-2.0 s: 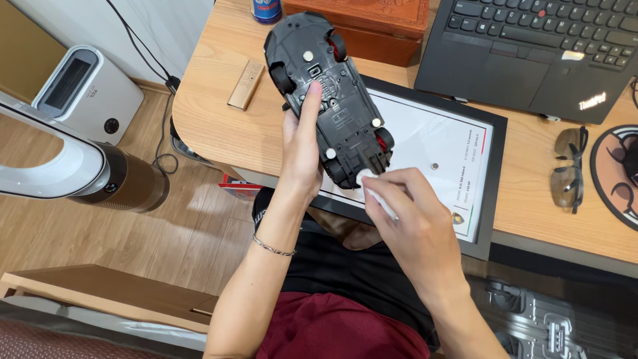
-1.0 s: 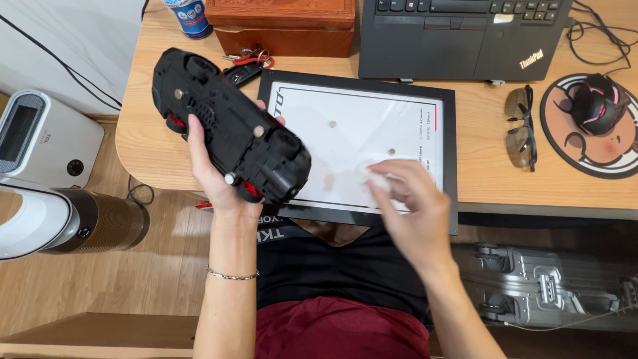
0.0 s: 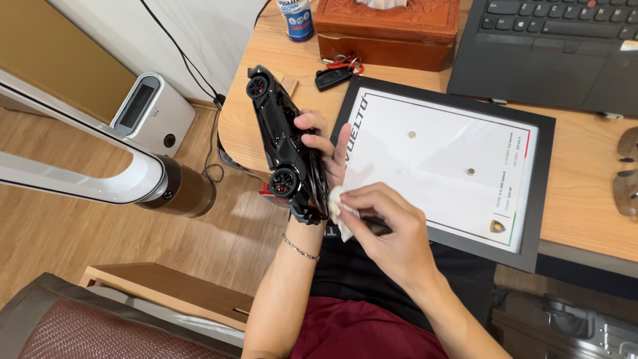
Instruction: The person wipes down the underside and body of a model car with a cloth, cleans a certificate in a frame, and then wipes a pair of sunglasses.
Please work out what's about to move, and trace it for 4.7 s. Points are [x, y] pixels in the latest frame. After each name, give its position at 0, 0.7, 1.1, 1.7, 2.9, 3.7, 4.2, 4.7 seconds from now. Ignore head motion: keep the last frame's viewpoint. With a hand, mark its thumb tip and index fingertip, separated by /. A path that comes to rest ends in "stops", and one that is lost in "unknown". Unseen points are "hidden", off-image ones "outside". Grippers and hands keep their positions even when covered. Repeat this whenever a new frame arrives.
black model car: [287, 146] [357, 123] [351, 134] [316, 155] [349, 149] [352, 140] [333, 157] [337, 188]
crumpled white wipe: [341, 209] [418, 200] [408, 194] [393, 185] [410, 170] [402, 176] [416, 126] hidden
left hand: [292, 130]/[304, 116] [336, 107]/[378, 99] [348, 151]/[353, 112] [268, 140]/[343, 136] [312, 122]/[374, 133] [321, 121]/[370, 138] [289, 120]/[371, 124] [307, 136]/[378, 174]
right hand: [344, 213]/[345, 204] [370, 197]/[371, 173] [361, 198]/[384, 171] [387, 187]/[390, 162] [387, 154]/[376, 149] [355, 171]/[361, 145] [428, 125]/[396, 98] [351, 144]/[351, 150]

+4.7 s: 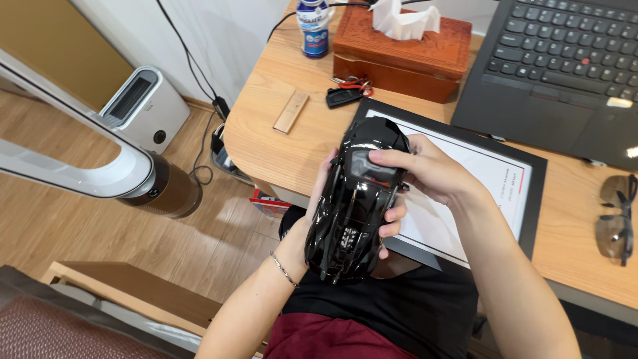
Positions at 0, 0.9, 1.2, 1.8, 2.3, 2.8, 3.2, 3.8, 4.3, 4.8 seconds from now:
black model car: [357, 197] [374, 136] [351, 121] [400, 127] [616, 197] outside outside outside [629, 239] [635, 238]
sunglasses: [616, 218] [616, 218] [616, 218] [616, 218] outside outside outside outside outside outside
left hand: [335, 143]/[402, 188] [381, 199]/[331, 123] [365, 156]/[309, 105] [418, 169]/[388, 104] [629, 244]/[632, 157] outside outside outside [633, 262]/outside [637, 258]/outside
right hand: [376, 156]/[373, 163] [391, 104]/[385, 111] [364, 98]/[360, 107] [433, 112]/[422, 109] outside outside outside outside outside outside

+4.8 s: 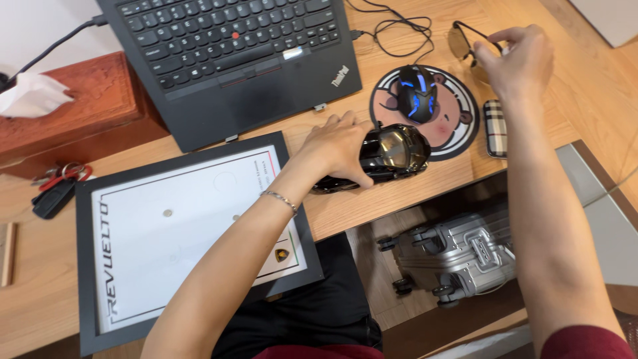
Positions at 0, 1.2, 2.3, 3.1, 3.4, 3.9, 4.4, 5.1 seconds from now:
black model car: [377, 158] [336, 198] stops
crumpled white wipe: hidden [194, 183] [38, 218] [47, 229] [46, 219] [37, 256] [42, 329] outside
black-framed Revuelto certificate: [194, 237] [189, 250] [188, 247] [188, 250] [191, 248] [196, 250] [196, 248] [201, 240]
left hand: [365, 189]/[371, 128] [106, 254]/[72, 227] [37, 258]/[31, 245] [35, 261]/[30, 246] [39, 261]/[34, 245] [39, 259]/[35, 246] [43, 258]/[38, 244] [64, 250]/[42, 235]
right hand: [478, 50]/[491, 43] [190, 187]/[185, 174] [50, 215]/[42, 210] [50, 230]/[40, 223] [49, 222]/[57, 221] [51, 264]/[46, 259] [60, 341]/[40, 337] outside

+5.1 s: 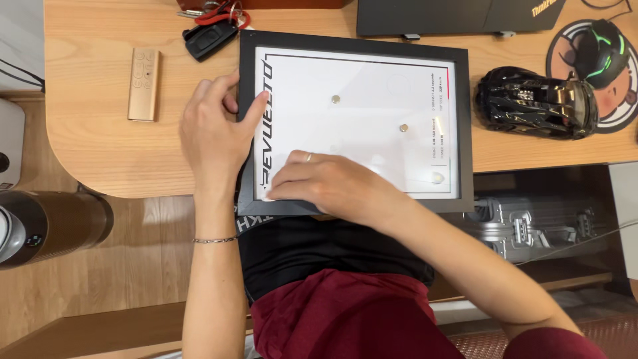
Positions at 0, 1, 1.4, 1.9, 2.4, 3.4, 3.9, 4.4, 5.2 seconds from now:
crumpled white wipe: [267, 195] [449, 137] [440, 171] [440, 48] [407, 91] [369, 62] [384, 43] [362, 48] [290, 53]
left hand: [269, 96]/[244, 76] [268, 92]/[242, 69] [264, 90]/[239, 64] [260, 93]/[234, 70] [258, 92]/[232, 70] [256, 95]/[231, 75] [257, 98]/[230, 78] stops
right hand: [311, 200]/[276, 195] [472, 152]/[451, 144] [452, 180]/[443, 169] [444, 59]/[442, 45] [414, 96]/[407, 82] [381, 68]/[371, 64] [390, 49]/[387, 41] [366, 59]/[360, 53] [302, 62]/[293, 52]

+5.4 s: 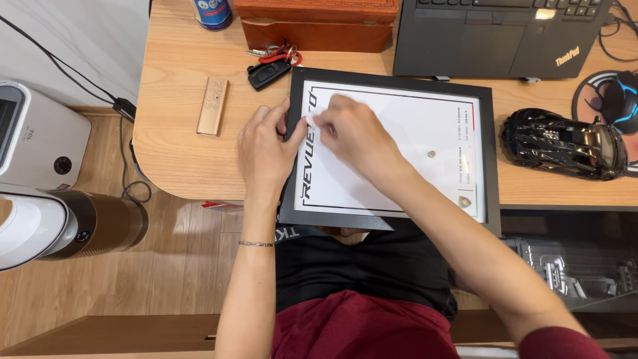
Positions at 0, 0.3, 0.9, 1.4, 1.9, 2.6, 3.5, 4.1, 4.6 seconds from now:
crumpled white wipe: [312, 120] [337, 88] [336, 90] [330, 182] [344, 198] [367, 193] [401, 124] [443, 115] [419, 110]
right hand: [326, 126]/[321, 120] [344, 100]/[336, 93] [344, 103]/[335, 99] [341, 191]/[328, 181] [360, 211]/[346, 200] [377, 209]/[368, 198] [415, 129]/[407, 123] [449, 118]/[447, 110] [417, 116]/[411, 109]

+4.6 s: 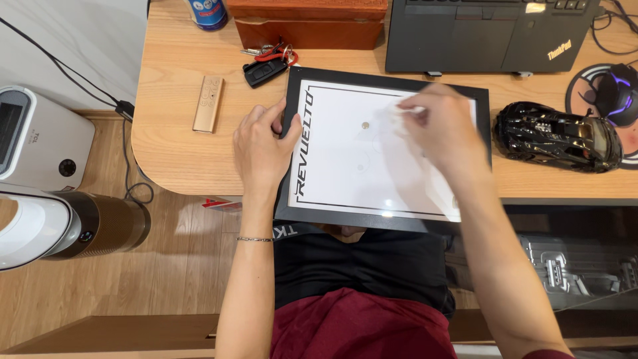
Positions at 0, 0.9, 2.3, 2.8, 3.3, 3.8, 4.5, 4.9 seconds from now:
crumpled white wipe: [406, 111] [346, 184] [455, 169] [423, 203] [354, 161] [377, 111] [381, 132] [374, 96]
black-framed Revuelto certificate: [384, 152] [384, 153] [380, 157] [381, 155] [379, 150] [376, 143] stops
left hand: [299, 118]/[286, 98] [291, 110]/[287, 99] [299, 113]/[292, 93] [297, 115]/[289, 95] [292, 115]/[281, 97] [287, 114]/[274, 96] stops
right hand: [404, 117]/[398, 109] [351, 182]/[338, 177] [458, 180]/[454, 174] [429, 215]/[425, 205] [364, 172]/[354, 162] [389, 120]/[379, 112] [389, 141]/[381, 135] [382, 103]/[373, 99]

